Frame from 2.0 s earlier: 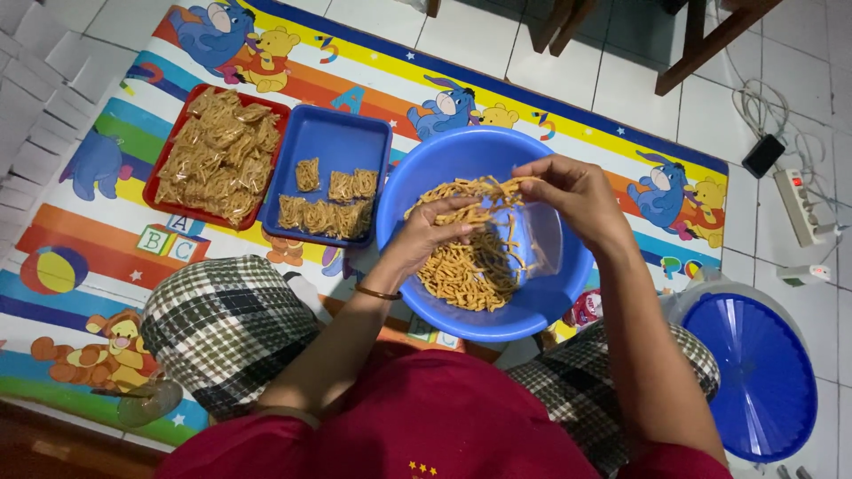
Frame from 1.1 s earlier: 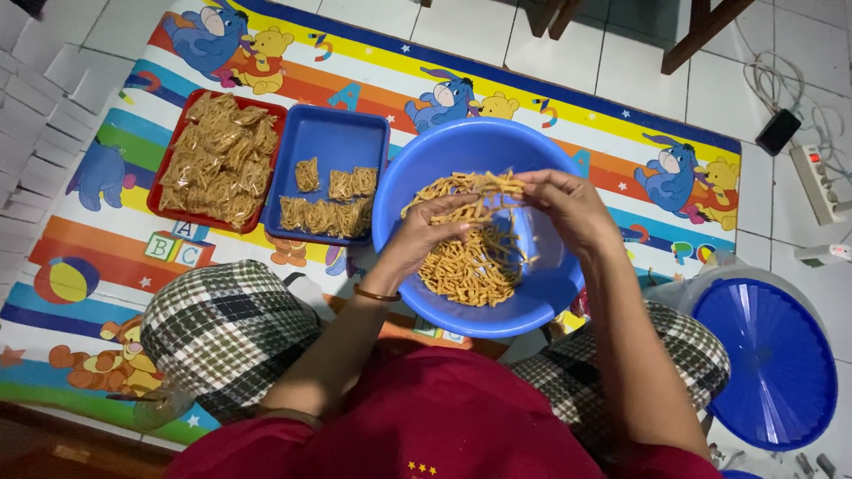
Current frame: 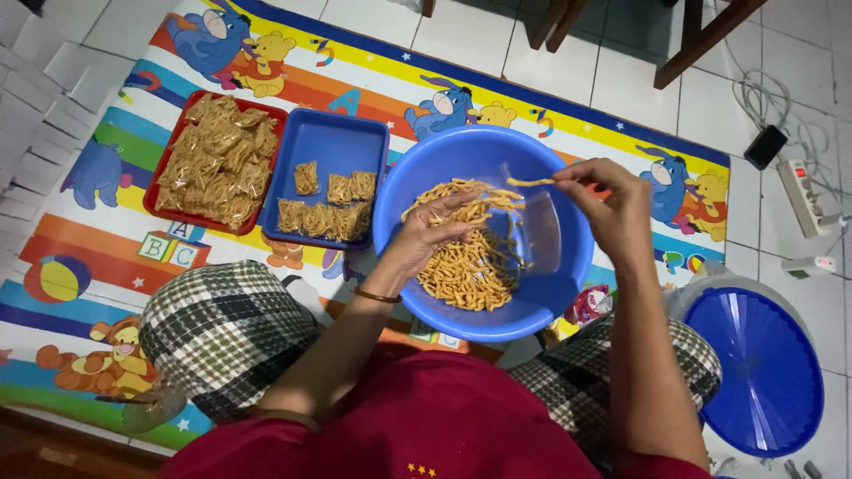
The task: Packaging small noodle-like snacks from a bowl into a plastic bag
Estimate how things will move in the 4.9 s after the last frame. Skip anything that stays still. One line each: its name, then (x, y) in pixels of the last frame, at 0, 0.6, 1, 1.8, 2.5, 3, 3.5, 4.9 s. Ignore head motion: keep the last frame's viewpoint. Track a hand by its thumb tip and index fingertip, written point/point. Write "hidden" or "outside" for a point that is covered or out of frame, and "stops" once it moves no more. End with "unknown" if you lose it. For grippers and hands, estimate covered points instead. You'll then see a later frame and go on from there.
clear plastic bag of snack sticks: (469, 208) (472, 208) (478, 215) (472, 210) (471, 213) (473, 220) (467, 228) (458, 204)
yellow snack stick: hidden hidden (497, 201) (531, 197) hidden hidden hidden hidden
right hand: (549, 187)/(554, 177) (515, 228)/(521, 191) (521, 206)/(522, 191) (548, 189)/(555, 175) (514, 205)/(516, 193) (513, 220)/(512, 212) (493, 223)/(497, 211) (527, 249)/(528, 246)

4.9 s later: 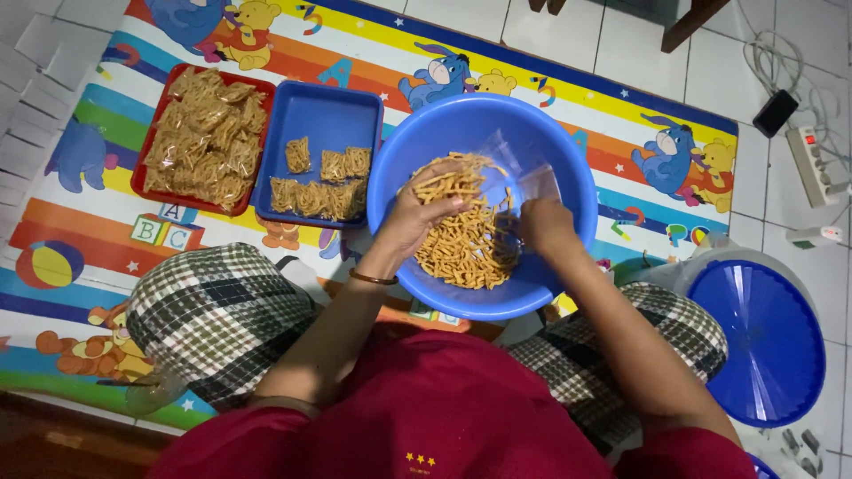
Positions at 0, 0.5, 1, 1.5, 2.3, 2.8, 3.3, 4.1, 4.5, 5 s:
clear plastic bag of snack sticks: (455, 180) (450, 178) (456, 190) (443, 169) (431, 165) (436, 169) (442, 176) (451, 179) (449, 183) (441, 170)
yellow snack stick: hidden hidden hidden hidden hidden (517, 140) (461, 139) (493, 155) (473, 151) hidden
left hand: (464, 204)/(457, 163) (462, 203)/(452, 163) (471, 211)/(465, 173) (447, 189)/(437, 160) (439, 179)/(427, 151) (444, 185)/(433, 157) (461, 193)/(451, 164) (462, 197)/(454, 164) (467, 201)/(462, 172) (453, 187)/(446, 163)
right hand: (527, 225)/(529, 221) (542, 188)/(543, 180) (491, 171)/(488, 158) (513, 178)/(509, 175) (499, 188)/(498, 177) (525, 145)/(525, 137) (487, 145)/(486, 122) (507, 163)/(513, 148) (489, 159)/(493, 144) (493, 134)/(488, 115)

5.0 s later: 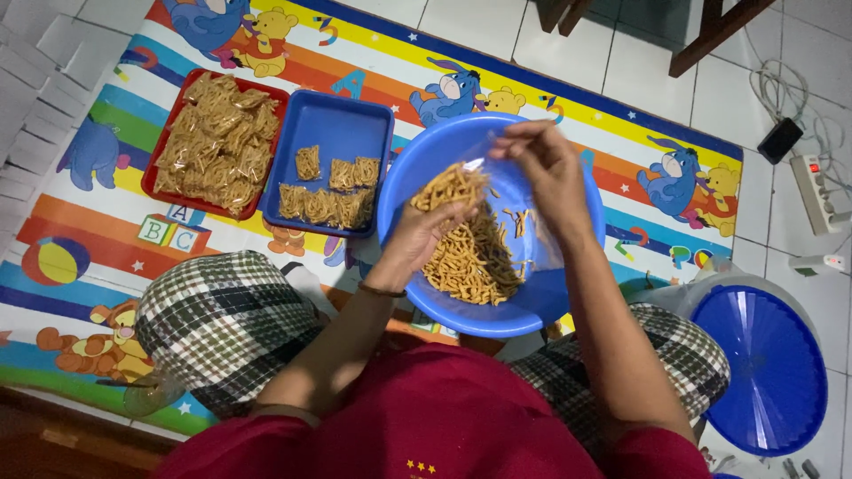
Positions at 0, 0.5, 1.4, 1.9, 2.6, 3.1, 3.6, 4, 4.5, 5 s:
clear plastic bag of snack sticks: (451, 186) (443, 181) (455, 195) (458, 196) (458, 200) (465, 193) (466, 193) (468, 194) (450, 183) (455, 183)
yellow snack stick: hidden hidden (500, 156) (522, 146) hidden hidden hidden hidden hidden hidden
left hand: (463, 203)/(456, 180) (453, 192)/(450, 193) (469, 214)/(464, 192) (470, 217)/(468, 194) (478, 222)/(475, 197) (435, 185)/(476, 179) (448, 188)/(464, 175) (437, 180)/(457, 171) (428, 173)/(439, 159) (449, 192)/(445, 160)
right hand: (505, 154)/(501, 135) (494, 204)/(500, 197) (523, 164)/(531, 155) (541, 153)/(549, 148) (490, 198)/(496, 186) (493, 189)/(498, 185) (514, 209)/(515, 187) (529, 192)/(530, 182) (492, 216)/(485, 199) (510, 209)/(507, 203)

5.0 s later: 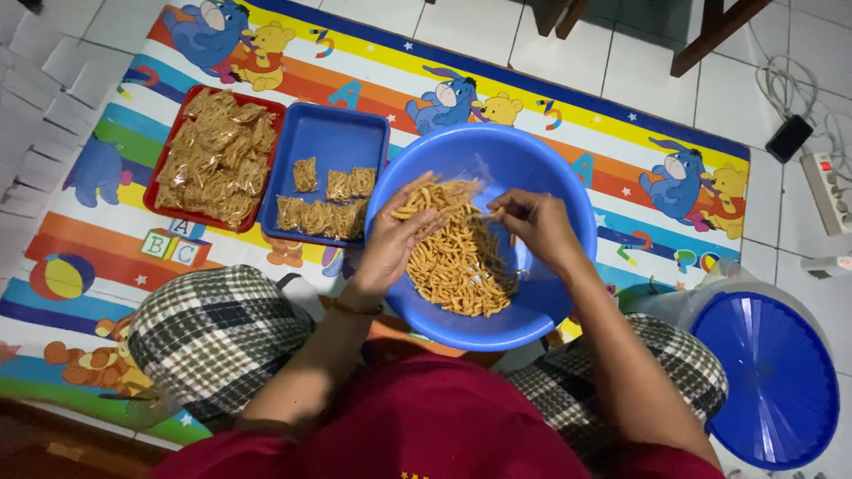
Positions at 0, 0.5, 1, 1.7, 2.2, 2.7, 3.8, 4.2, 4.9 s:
clear plastic bag of snack sticks: (439, 200) (447, 207) (451, 214) (456, 219) (456, 222) (464, 222) (425, 194) (430, 194) (440, 204)
yellow snack stick: (489, 217) (523, 156) (510, 181) (493, 198) hidden hidden hidden hidden hidden
left hand: (433, 210)/(429, 176) (430, 208)/(435, 188) (456, 231)/(455, 190) (461, 236)/(460, 196) (463, 237)/(461, 196) (447, 215)/(461, 196) (405, 188)/(408, 175) (424, 210)/(422, 177) (439, 226)/(439, 187)
right hand: (497, 223)/(494, 217) (539, 181)/(542, 170) (536, 187)/(537, 180) (516, 193)/(520, 175) (483, 216)/(489, 181) (501, 208)/(509, 178) (472, 211)/(474, 204) (482, 207)/(487, 200) (512, 182)/(511, 172)

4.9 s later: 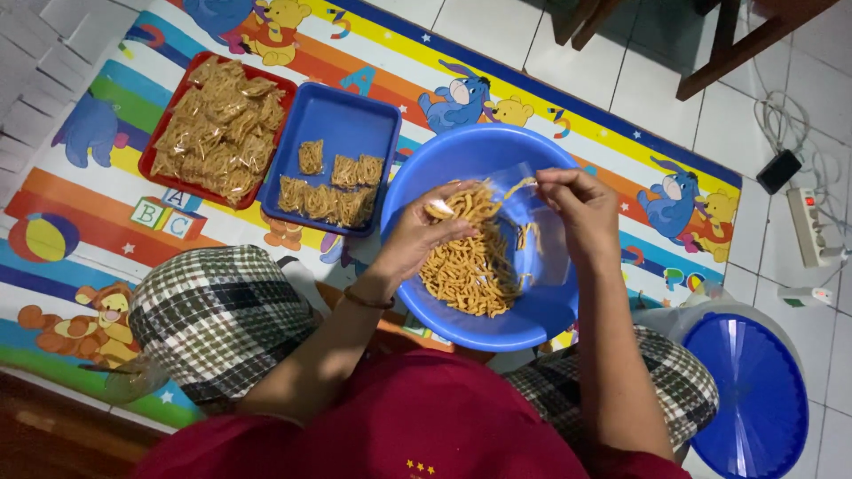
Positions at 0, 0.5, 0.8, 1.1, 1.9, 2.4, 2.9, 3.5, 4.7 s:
clear plastic bag of snack sticks: (469, 202) (469, 207) (466, 207) (464, 205) (441, 186) (434, 183) (444, 191) (461, 207) (470, 213)
yellow snack stick: (515, 189) (481, 192) hidden hidden hidden hidden hidden hidden hidden
yellow snack stick: hidden hidden hidden hidden hidden hidden (491, 193) (504, 182) hidden
left hand: (466, 224)/(467, 186) (469, 230)/(468, 193) (467, 228)/(465, 190) (467, 227)/(464, 185) (443, 201)/(442, 166) (433, 194)/(428, 163) (449, 212)/(440, 166) (464, 235)/(457, 188) (472, 231)/(476, 191)
right hand: (543, 188)/(544, 178) (497, 197)/(511, 184) (491, 197)/(503, 184) (531, 187)/(505, 184) (524, 176)/(517, 166) (473, 195)/(479, 189) (499, 198)/(503, 193) (519, 193)/(522, 180) (498, 221)/(514, 200)

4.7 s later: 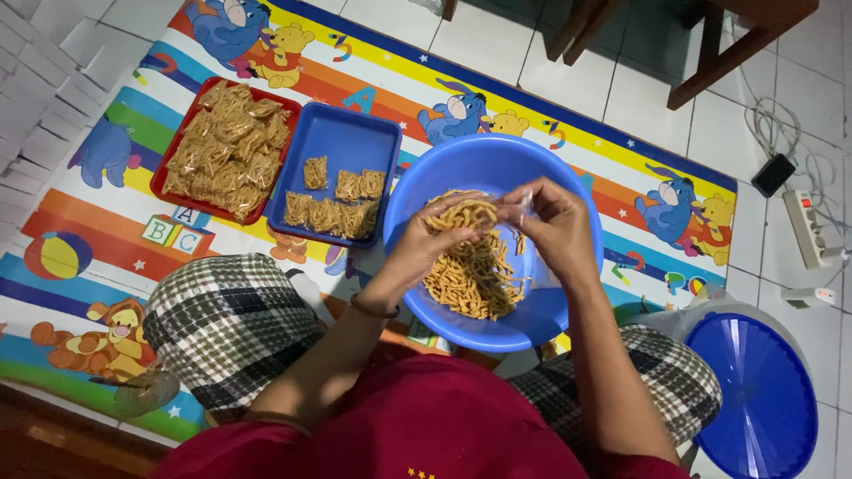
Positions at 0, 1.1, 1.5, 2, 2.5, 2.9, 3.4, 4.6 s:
clear plastic bag of snack sticks: (466, 214) (458, 220) (446, 212) (431, 199) (432, 194) (450, 206) (455, 214) (456, 220)
yellow snack stick: hidden hidden hidden hidden (486, 210) (522, 185) hidden hidden
left hand: (469, 232)/(471, 194) (470, 235)/(474, 197) (455, 221)/(459, 194) (423, 192)/(433, 174) (439, 204)/(434, 169) (457, 221)/(453, 181) (466, 232)/(463, 200) (469, 235)/(470, 207)
right hand: (493, 220)/(508, 200) (488, 228)/(492, 216) (508, 210)/(485, 212) (484, 214)/(479, 209) (497, 213)/(496, 206) (537, 188)/(543, 178) (491, 202)/(493, 190) (525, 209)/(502, 170)

